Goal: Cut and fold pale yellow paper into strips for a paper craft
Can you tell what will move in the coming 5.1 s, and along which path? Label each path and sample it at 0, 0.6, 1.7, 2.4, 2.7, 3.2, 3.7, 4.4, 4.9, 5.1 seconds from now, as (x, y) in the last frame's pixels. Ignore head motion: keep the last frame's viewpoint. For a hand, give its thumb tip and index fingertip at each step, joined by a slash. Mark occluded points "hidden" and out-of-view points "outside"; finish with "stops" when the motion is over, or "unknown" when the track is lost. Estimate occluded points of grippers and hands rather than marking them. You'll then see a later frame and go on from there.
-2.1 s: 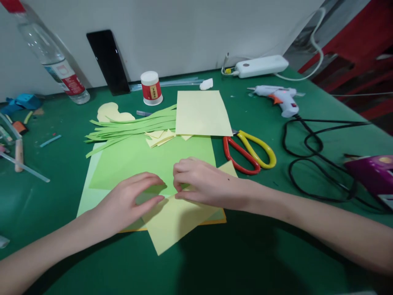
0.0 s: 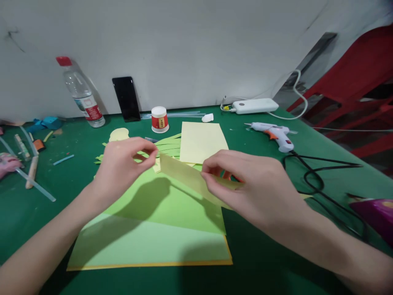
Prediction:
folded pale yellow paper sheet: (198, 181) (200, 185) (145, 127) (180, 151) (183, 156) (187, 140) (175, 163) (204, 146) (193, 139) (192, 144)
left hand: (154, 152)/(154, 155) (181, 183)/(179, 188) (105, 115)/(102, 114) (121, 111)/(161, 131) (187, 178)/(178, 171) (149, 145)/(148, 154) (144, 142)/(157, 127) (176, 168)/(180, 134) (160, 167)/(189, 169) (183, 184)/(190, 173)
right hand: (211, 174)/(207, 180) (195, 177)/(192, 185) (246, 123)/(245, 130) (181, 186)/(179, 142) (178, 191)/(170, 152) (201, 144)/(197, 146) (187, 171)/(176, 157) (218, 194)/(168, 159) (210, 161)/(183, 161) (194, 184)/(169, 172)

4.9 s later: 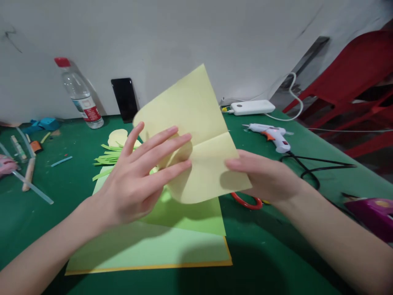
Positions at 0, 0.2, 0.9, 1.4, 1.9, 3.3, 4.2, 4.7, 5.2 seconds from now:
folded pale yellow paper sheet: (193, 141) (193, 146) (189, 184) (176, 248) (169, 243) (175, 225) (152, 238) (155, 265) (153, 262)
left hand: (160, 169)/(190, 171) (184, 186)/(191, 175) (177, 188)/(187, 187) (188, 205)/(197, 205) (176, 177)/(184, 182) (174, 184)/(173, 187) (171, 184)/(171, 190) (185, 209)/(185, 229) (185, 209)/(189, 225)
right hand: (211, 163)/(183, 163) (195, 186)/(170, 174) (199, 193)/(211, 174) (197, 195)/(195, 199) (192, 196)/(191, 186) (205, 186)/(212, 195) (193, 215)/(196, 215) (197, 205)/(193, 216) (209, 194)/(199, 200)

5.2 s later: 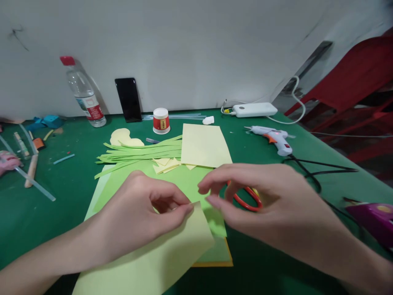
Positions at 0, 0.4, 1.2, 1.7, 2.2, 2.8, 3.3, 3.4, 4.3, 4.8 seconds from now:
folded pale yellow paper sheet: (157, 258) (160, 253) (155, 225) (163, 242) (192, 198) (198, 183) (227, 180) (213, 187) (206, 196) (207, 194)
left hand: (189, 208)/(192, 223) (186, 202)/(198, 214) (169, 185)/(174, 191) (192, 198)/(186, 209) (174, 188)/(168, 197) (167, 177)/(167, 187) (140, 146)/(158, 137) (145, 155)/(173, 147) (163, 170)/(165, 175) (143, 156)/(142, 160)
right hand: (213, 193)/(203, 198) (209, 197)/(207, 212) (224, 170)/(221, 172) (202, 190)/(197, 203) (240, 165)/(238, 174) (228, 167)/(219, 166) (227, 166)/(227, 178) (218, 173)/(217, 186) (213, 181)/(214, 200) (216, 179)/(212, 195)

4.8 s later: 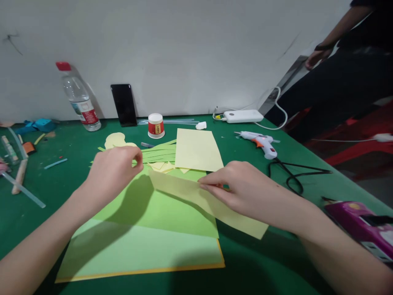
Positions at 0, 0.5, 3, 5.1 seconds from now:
folded pale yellow paper sheet: (200, 197) (193, 209) (182, 191) (178, 164)
left hand: (139, 161)/(138, 165) (180, 196)/(181, 201) (161, 193)/(172, 192) (148, 157)/(146, 163)
right hand: (207, 183)/(204, 198) (191, 195)/(201, 214) (191, 183)/(187, 188) (225, 153)/(217, 142)

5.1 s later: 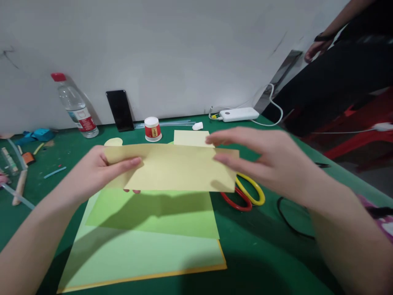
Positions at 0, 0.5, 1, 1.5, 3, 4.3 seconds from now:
folded pale yellow paper sheet: (172, 168) (190, 203) (195, 195) (179, 164) (151, 198) (100, 145)
scissors with red and yellow handles: (236, 185) (236, 185) (236, 185) (236, 185) (229, 177) (216, 211)
left hand: (142, 163)/(142, 168) (173, 188)/(180, 182) (155, 172)/(153, 176) (160, 170)/(168, 172) (169, 194)/(171, 196) (119, 157)/(111, 175)
right hand: (216, 155)/(209, 144) (190, 185)/(193, 196) (199, 181)/(201, 194) (193, 153)/(187, 152) (237, 186)/(232, 164) (209, 234)/(178, 221)

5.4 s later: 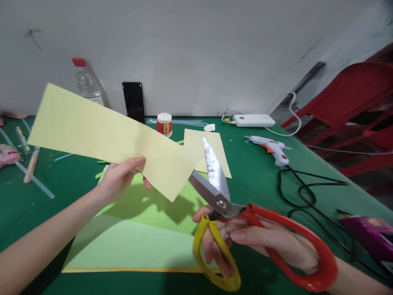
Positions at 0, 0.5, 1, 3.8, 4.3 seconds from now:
folded pale yellow paper sheet: (120, 141) (152, 163) (170, 169) hidden (121, 135)
scissors with red and yellow handles: (231, 213) (221, 222) (221, 218) (230, 230) (229, 228)
left hand: (148, 160)/(147, 178) (150, 165)/(164, 168) (172, 184)/(176, 179) unknown
right hand: (226, 233)/(214, 261) (217, 238)/(214, 267) (213, 238)/(198, 267) (235, 243)/(221, 264) (233, 247)/(205, 245)

